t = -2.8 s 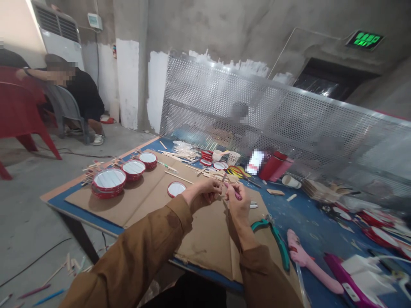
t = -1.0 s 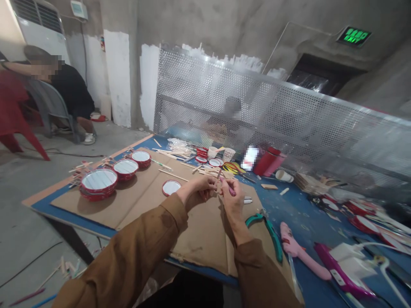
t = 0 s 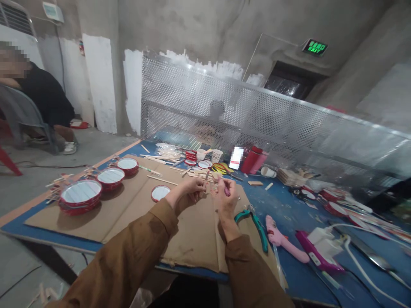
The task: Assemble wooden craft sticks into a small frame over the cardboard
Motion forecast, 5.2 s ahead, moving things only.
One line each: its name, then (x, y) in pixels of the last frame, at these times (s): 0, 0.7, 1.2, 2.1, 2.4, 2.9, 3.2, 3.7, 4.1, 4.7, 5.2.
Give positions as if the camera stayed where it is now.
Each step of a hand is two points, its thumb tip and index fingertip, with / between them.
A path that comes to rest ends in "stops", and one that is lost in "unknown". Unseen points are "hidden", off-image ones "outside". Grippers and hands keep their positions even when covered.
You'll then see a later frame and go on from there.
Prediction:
pink thread spool: (227, 190) (220, 190) stops
right hand: (220, 178)/(219, 182) (211, 180)/(211, 184) stops

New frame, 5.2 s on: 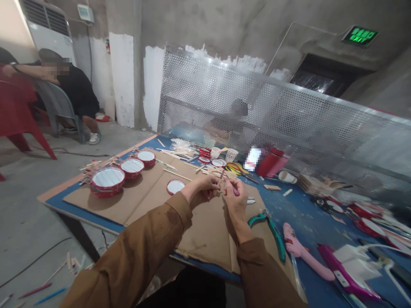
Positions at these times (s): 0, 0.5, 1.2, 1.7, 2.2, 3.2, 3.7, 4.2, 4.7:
pink thread spool: (235, 191) (233, 191) (233, 190) (233, 190) (233, 190) (233, 191) (237, 187) (248, 206) (248, 206)
white thread spool: (251, 202) (251, 202) (251, 202) (251, 202) (251, 202) (251, 202) (251, 202) (251, 202) (238, 195)
right hand: (227, 180)/(226, 183) (225, 181)/(224, 182) (225, 181)/(224, 184) (225, 181)/(225, 183) (226, 181)/(225, 183) (225, 181)/(224, 184) (230, 182)/(229, 181) (261, 202)/(255, 200) (243, 181)/(247, 177)

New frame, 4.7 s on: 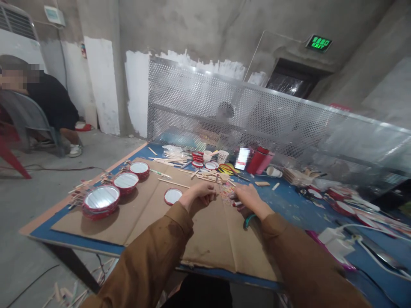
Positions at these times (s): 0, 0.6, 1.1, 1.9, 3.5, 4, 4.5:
white thread spool: (234, 197) (234, 197) (237, 190) (231, 197) (242, 202) (242, 202) hidden
right hand: (236, 182)/(239, 177) (240, 199)/(238, 197) (228, 179)/(232, 186) (231, 195)/(224, 190) (267, 185)/(266, 195) (263, 183)/(260, 192) (221, 192)/(231, 202)

